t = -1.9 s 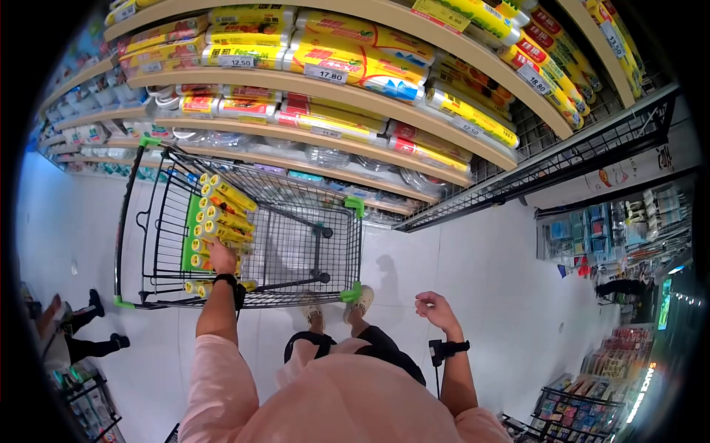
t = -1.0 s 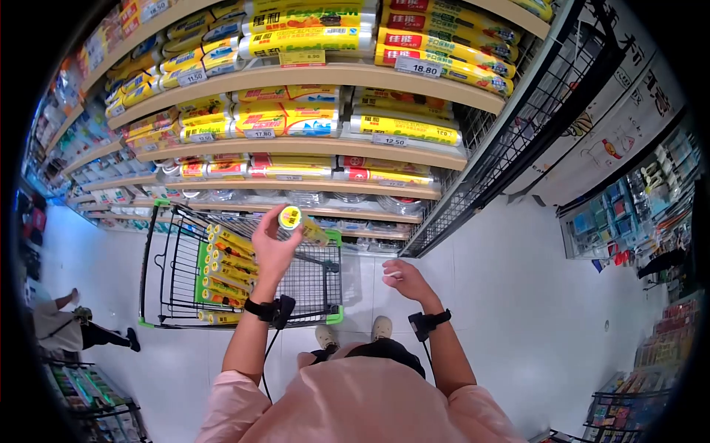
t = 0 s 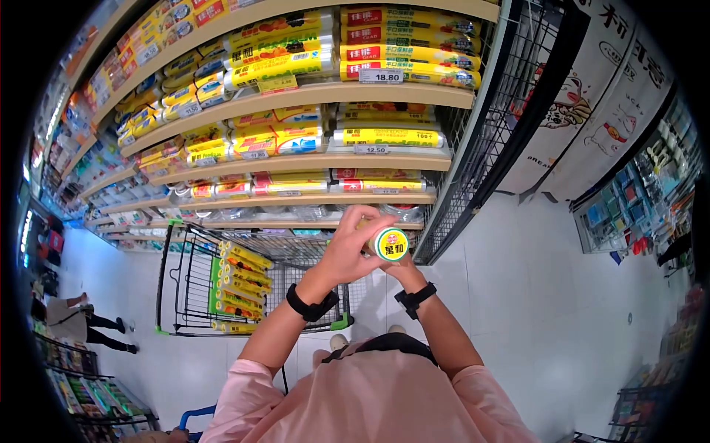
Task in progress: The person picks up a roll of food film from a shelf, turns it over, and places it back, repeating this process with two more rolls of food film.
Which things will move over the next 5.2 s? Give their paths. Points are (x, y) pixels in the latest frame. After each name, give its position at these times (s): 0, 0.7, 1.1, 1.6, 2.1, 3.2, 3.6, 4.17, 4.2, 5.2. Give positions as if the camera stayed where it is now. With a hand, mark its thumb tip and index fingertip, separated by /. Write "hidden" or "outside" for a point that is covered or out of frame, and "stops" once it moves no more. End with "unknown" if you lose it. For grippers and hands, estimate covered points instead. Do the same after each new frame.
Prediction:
yellow food film roll: (385, 241) (389, 255) (355, 216) (362, 217) (366, 217) (356, 220) (346, 227) (348, 226) (350, 224) (387, 116)
left hand: (391, 257)/(395, 220) (388, 260)/(396, 233) (297, 202)/(292, 185) (293, 203)/(295, 211) (298, 221)/(296, 202) (287, 235)/(283, 202) (281, 238)/(276, 204) (286, 227)/(282, 207) (288, 224)/(284, 205) (342, 130)/(335, 121)
right hand: (362, 250)/(366, 227) (366, 246)/(367, 225) (402, 249)/(413, 224) (430, 221)/(432, 212) (441, 218)/(439, 204) (431, 229)/(435, 207) (419, 231)/(428, 211) (417, 237)/(427, 225) (419, 235)/(430, 224) (434, 127)/(442, 120)

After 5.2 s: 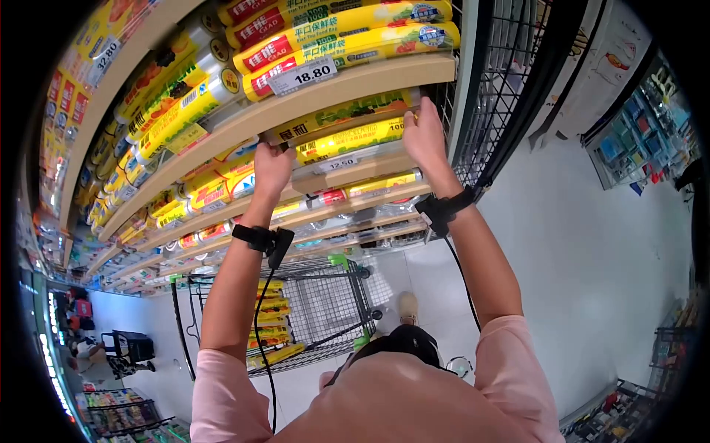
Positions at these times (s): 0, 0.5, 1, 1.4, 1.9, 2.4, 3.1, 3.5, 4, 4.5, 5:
yellow food film roll: (280, 354) (280, 354) (280, 354) (280, 354) (280, 354) (277, 354) (280, 354) (258, 331) (266, 306) (235, 289) (232, 291)
left hand: (292, 152)/(282, 140) (301, 126)/(292, 123) (297, 157)/(287, 134) (263, 223)/(257, 217) (268, 333)/(268, 331) (263, 354)/(262, 354) (271, 359)/(266, 356) (252, 341)/(244, 329) (232, 340)/(215, 313) (189, 315)/(198, 307) (179, 313)/(192, 312)
right hand: (408, 114)/(418, 99) (390, 102)/(391, 93) (408, 124)/(411, 107) (394, 181)/(390, 169) (353, 293)/(352, 287) (339, 333)/(339, 328) (340, 339)/(342, 333) (303, 339)/(301, 322) (242, 332)/(240, 313) (219, 313)/(218, 298) (218, 314)/(217, 305)

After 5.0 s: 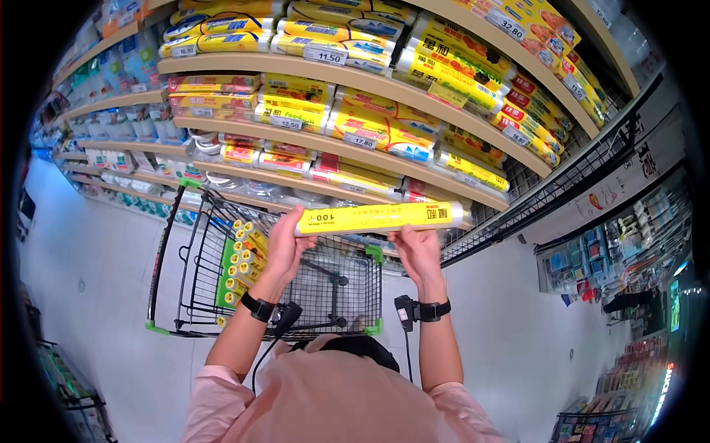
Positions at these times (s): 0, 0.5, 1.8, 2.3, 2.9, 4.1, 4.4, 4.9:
yellow food film roll: (379, 218) (409, 214) (375, 229) (371, 235) (380, 231) (489, 184) (487, 159) (476, 161)
left hand: (299, 207)/(311, 216) (344, 250)/(344, 245) (287, 199)/(300, 203) (288, 207)/(304, 219) (313, 223)/(314, 202) (459, 177)/(449, 152) (462, 157)/(447, 137) (442, 151)/(442, 138)
right hand: (407, 226)/(400, 219) (356, 276)/(357, 255) (458, 241)/(445, 233) (449, 242)/(438, 242) (453, 246)/(451, 229) (520, 215)/(524, 207) (510, 184)/(519, 178) (500, 179)/(503, 178)

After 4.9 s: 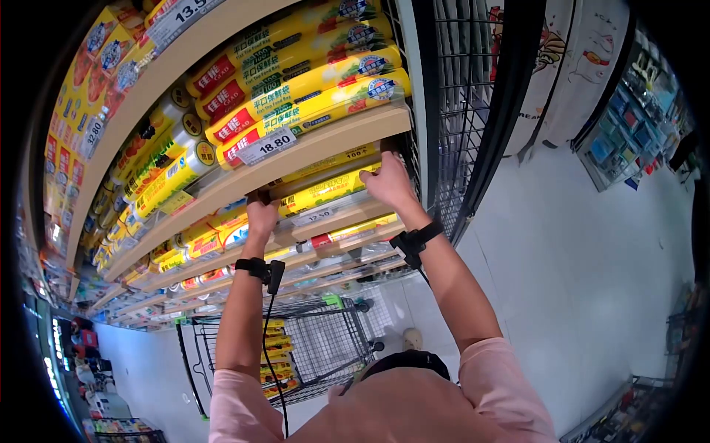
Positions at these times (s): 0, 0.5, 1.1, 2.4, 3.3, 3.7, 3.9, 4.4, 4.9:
yellow food film roll: (327, 169) (320, 171) (323, 175) (303, 187) hidden hidden hidden hidden hidden
yellow food film roll: hidden hidden hidden hidden (261, 395) (267, 391) (265, 393) (262, 390) (243, 382)
left hand: (277, 200)/(268, 184) (273, 200)/(265, 182) (279, 199)/(267, 183) (258, 291)/(254, 282) (251, 392)/(246, 391) (263, 391)/(256, 389) (261, 392)/(253, 390) (264, 394)/(259, 388) (243, 384)/(237, 374)
right hand: (363, 174)/(378, 160) (363, 171)/(377, 170) (373, 166)/(385, 172) (358, 247)/(350, 248) (316, 370)/(314, 368) (320, 381)/(320, 376) (325, 381)/(325, 376) (309, 378)/(310, 373) (287, 379)/(287, 369)

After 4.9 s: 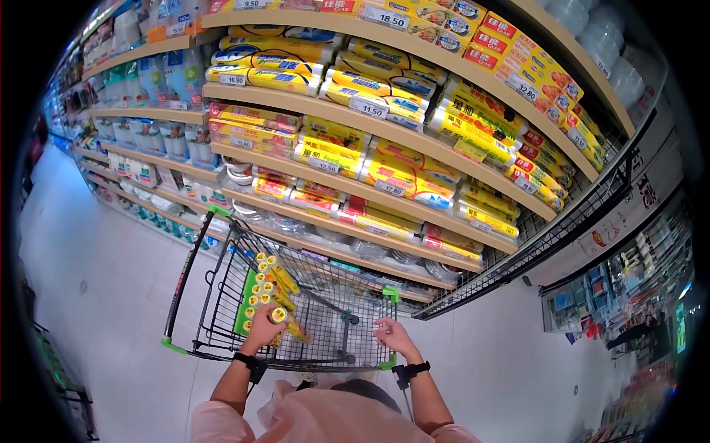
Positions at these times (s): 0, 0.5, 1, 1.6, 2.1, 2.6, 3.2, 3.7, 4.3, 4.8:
yellow food film roll: (287, 322) (362, 294) (382, 268) (381, 264) (367, 258) (348, 276) (366, 272) (438, 275) (493, 241) (496, 210)
left hand: (287, 325)/(280, 310) (356, 295)/(350, 270) (319, 279)/(323, 275) (313, 269)/(324, 287) (344, 290)/(345, 262) (312, 261)/(316, 257) (289, 257)/(301, 251) (378, 256)/(379, 247) (455, 224)/(450, 210) (469, 199)/(463, 187)
right hand: (373, 334)/(374, 325) (348, 301)/(366, 283) (396, 265)/(402, 256) (373, 270)/(388, 248) (362, 293)/(373, 250) (389, 292)/(398, 274) (442, 272)/(434, 263) (492, 294)/(488, 288) (522, 260)/(530, 255) (518, 230)/(525, 224)

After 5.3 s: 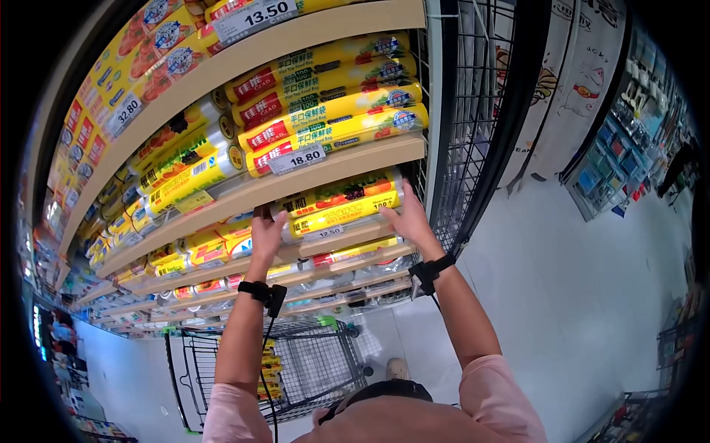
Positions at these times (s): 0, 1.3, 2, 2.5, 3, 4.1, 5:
yellow food film roll: hidden hidden hidden hidden (246, 369) (241, 377) (340, 340)
left hand: (282, 214)/(273, 203) (281, 213)/(276, 212) (267, 308)/(262, 303) (242, 371)/(241, 367) (239, 367)/(233, 362) (238, 376)/(224, 363) (291, 359)/(284, 345)
right hand: (383, 210)/(403, 180) (382, 211)/(399, 182) (369, 293)/(370, 289) (358, 375)/(360, 374) (350, 397)/(351, 394) (292, 386)/(292, 375) (352, 342)/(354, 330)

